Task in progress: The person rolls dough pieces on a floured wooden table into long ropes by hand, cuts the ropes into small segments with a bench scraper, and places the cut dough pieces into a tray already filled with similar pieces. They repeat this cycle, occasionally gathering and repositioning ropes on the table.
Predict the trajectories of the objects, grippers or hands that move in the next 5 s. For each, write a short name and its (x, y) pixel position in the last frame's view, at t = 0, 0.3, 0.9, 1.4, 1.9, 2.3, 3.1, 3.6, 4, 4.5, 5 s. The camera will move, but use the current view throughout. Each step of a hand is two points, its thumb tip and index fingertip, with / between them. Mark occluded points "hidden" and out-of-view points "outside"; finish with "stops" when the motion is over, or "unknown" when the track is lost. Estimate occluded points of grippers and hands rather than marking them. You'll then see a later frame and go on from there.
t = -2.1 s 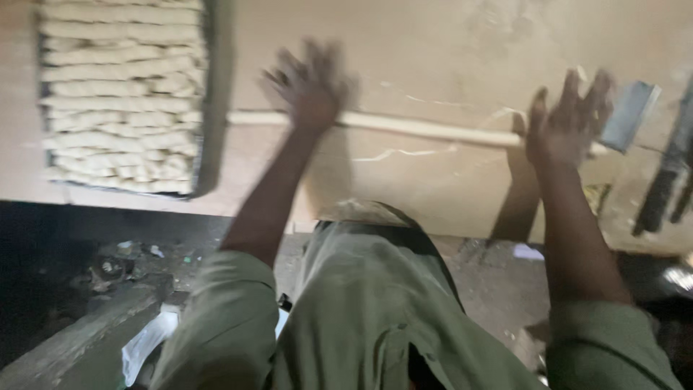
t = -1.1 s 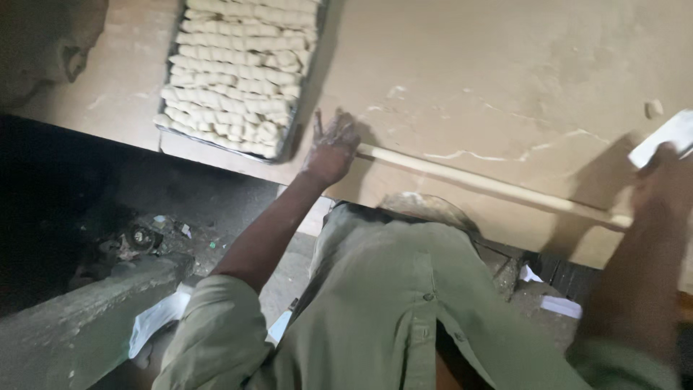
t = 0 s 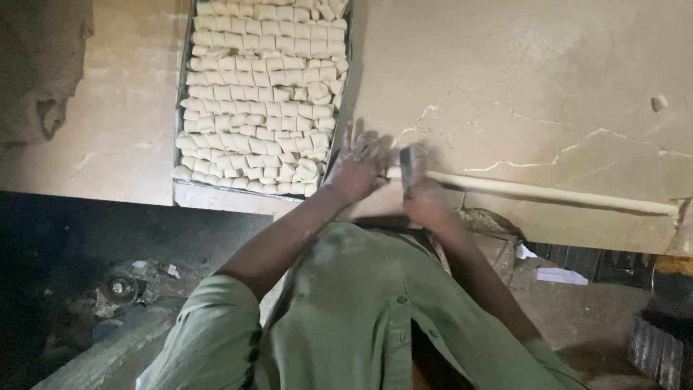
long dough rope: (520, 191) (518, 190) (517, 192) (527, 192) (524, 191) (522, 191) (521, 191) (530, 192) (540, 192) (541, 193) (555, 194)
metal bench scraper: (407, 166) (418, 172) (469, 178) (499, 184) (527, 190) (537, 192) (594, 201) (605, 204) (610, 205) (638, 207) (681, 189)
left hand: (383, 179)/(391, 152) (399, 185)/(407, 158) (430, 190)/(440, 163) (461, 194)/(468, 169) (488, 199)/(494, 172) (504, 202)/(505, 181) (548, 209)/(551, 186) (562, 211)/(561, 192) (584, 216)/(581, 193) (604, 216)/(602, 194) (623, 223)/(626, 196)
right hand: (407, 189)/(426, 155) (427, 194)/(446, 160) (461, 199)/(486, 165) (487, 202)/(510, 172) (509, 208)/(530, 172) (528, 210)/(546, 184) (580, 217)/(614, 188) (581, 217)/(599, 196) (599, 219)/(616, 199) (622, 226)/(647, 200) (665, 205)/(674, 187)

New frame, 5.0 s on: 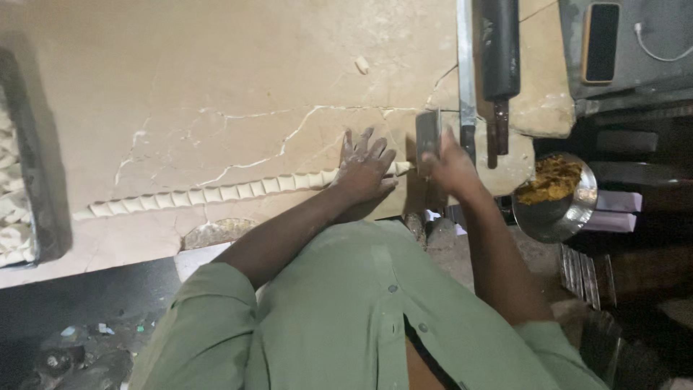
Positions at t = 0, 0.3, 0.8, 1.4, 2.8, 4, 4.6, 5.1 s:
long dough rope: (254, 188) (230, 189) (230, 189) (230, 189) (230, 189) (240, 176) outside hidden
metal bench scraper: (428, 138) (424, 110) (432, 101) stops
small lump of dough: (362, 65) (362, 65) (366, 63) hidden (302, 95) (302, 95) (302, 95) (311, 95)
left hand: (394, 184)/(393, 156) (406, 162)/(401, 154) (370, 87)/(366, 69) (301, 124)/(294, 100) outside (262, 182)/(259, 155) outside outside
right hand: (428, 155)/(440, 133) (428, 131)/(438, 129) (376, 69)/(374, 54) (365, 88)/(362, 62) (46, 275)/(3, 254) (289, 184)/(283, 162) outside outside

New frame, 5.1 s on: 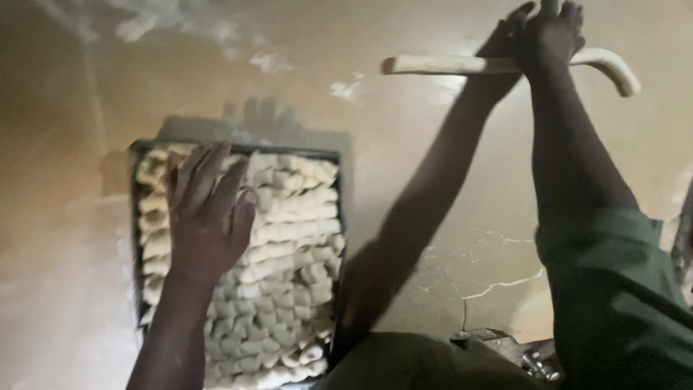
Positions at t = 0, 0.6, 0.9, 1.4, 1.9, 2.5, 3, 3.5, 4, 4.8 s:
long dough rope: (511, 65) (548, 196) (567, 214) (608, 201) (609, 317) (593, 331) (544, 317) (564, 302) (562, 340) (559, 331)
small lump of dough: (579, 230) (587, 232) (636, 233) stops
left hand: (254, 193)/(250, 161) (442, 159)/(446, 122) (430, 234)/(420, 208) (537, 156)/(539, 129) (481, 257)/(497, 235) (462, 263)/(470, 237) (450, 320)/(458, 292) (439, 228)/(446, 196) (413, 309)/(411, 283) (441, 325)/(426, 305)
right hand: (517, 13)/outside (555, 238)/(582, 216) (607, 233)/(641, 218) (605, 239)/(622, 224) (540, 282)/(559, 256) (504, 273)/(516, 243) (481, 305)/(492, 287) (470, 228)/(488, 197) (488, 307)/(492, 280) (529, 318)/(533, 296)

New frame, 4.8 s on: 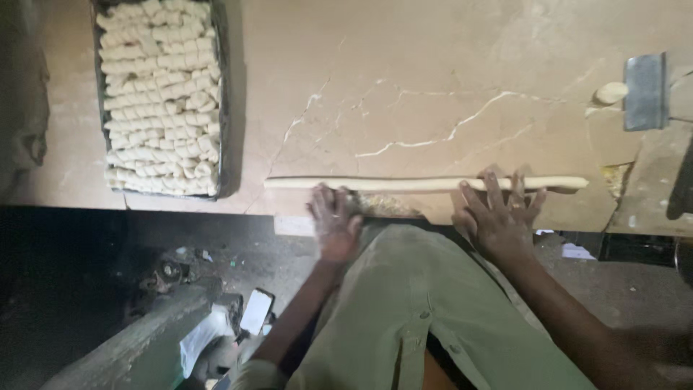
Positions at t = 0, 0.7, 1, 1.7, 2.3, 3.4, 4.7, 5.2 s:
long dough rope: (424, 184) (429, 162) (421, 182) (350, 173) (324, 172) (330, 175) (375, 171) (391, 171)
metal bench scraper: (645, 92) (645, 92) (645, 92) (541, 88) (361, 147) (328, 157) (391, 165) (419, 168)
small lump of dough: (611, 93) (611, 93) (611, 93) (572, 50) (557, 24) stops
left hand: (357, 213)/(334, 184) (351, 185)/(336, 151) (374, 209)/(366, 176) (276, 167)/(276, 150) (269, 168)/(272, 150) (307, 170)/(312, 145) (380, 177)/(384, 146) (410, 180)/(415, 154)
right hand: (461, 217)/(466, 188) (506, 205)/(536, 171) (602, 134)/(680, 111) (526, 78)/(588, 72) (357, 159)/(376, 161) (342, 176)/(362, 142) (411, 181)/(433, 144) (438, 184)/(457, 154)

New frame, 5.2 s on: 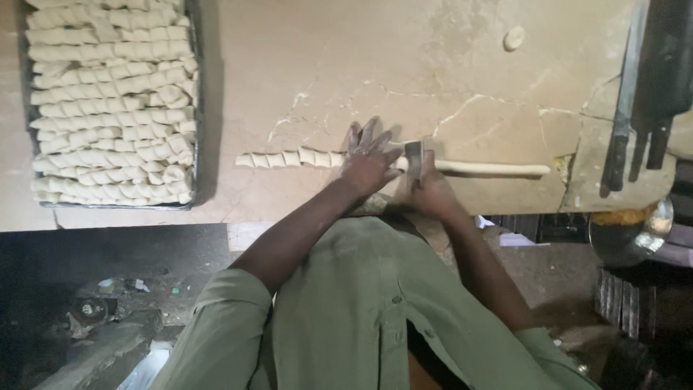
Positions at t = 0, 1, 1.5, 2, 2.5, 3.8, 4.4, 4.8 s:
long dough rope: (395, 164) (413, 161) (423, 161) (428, 161) stops
metal bench scraper: (413, 163) (484, 166) (512, 168) (538, 169) (550, 115) (535, 120) stops
left hand: (395, 177)/(397, 152) (457, 179)/(459, 157) (487, 180)/(487, 162) (510, 184)/(515, 164) (429, 137)/(424, 114) (114, 119)/(95, 81) (365, 181)/(372, 148) (414, 181)/(423, 155)
right hand: (420, 180)/(435, 151) (480, 176)/(497, 161) (505, 184)/(526, 162) (529, 187)/(560, 161) (534, 125)/(559, 143) (165, 131)/(158, 97) (394, 179)/(411, 156) (440, 175)/(446, 151)

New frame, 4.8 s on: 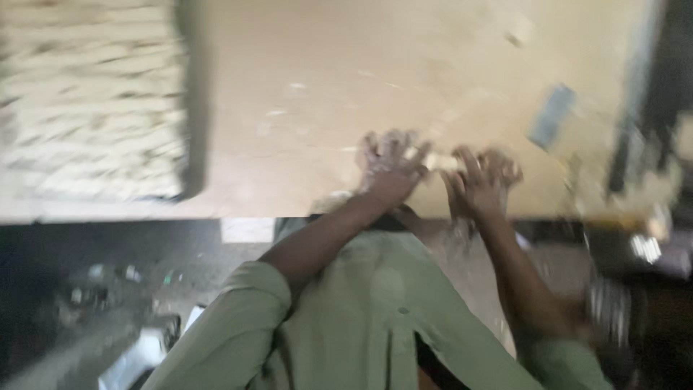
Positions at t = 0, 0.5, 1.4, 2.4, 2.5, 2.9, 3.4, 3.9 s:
long dough rope: (439, 163) (174, 51) (145, 60) hidden hidden hidden hidden hidden
small lump of dough: (519, 32) (519, 32) (519, 32) (519, 32) (519, 32) (472, 29) hidden hidden
small cut dough piece: hidden (250, 146) (275, 145) (493, 82) hidden hidden hidden hidden
left hand: (420, 178)/(430, 152) (175, 83)/(155, 38) (267, 165)/(279, 156) (240, 135)/(225, 104) (282, 146)/(272, 112) (293, 195)/(283, 160) (294, 190)/(286, 165) (250, 202)/(255, 202)
right hand: (447, 173)/(454, 148) (204, 67)/(193, 39) (305, 154)/(315, 141) (483, 93)/(496, 76) (510, 71)/(533, 40) (467, 34)/(473, 12) (389, 22)/(394, 13) (241, 139)/(239, 128)

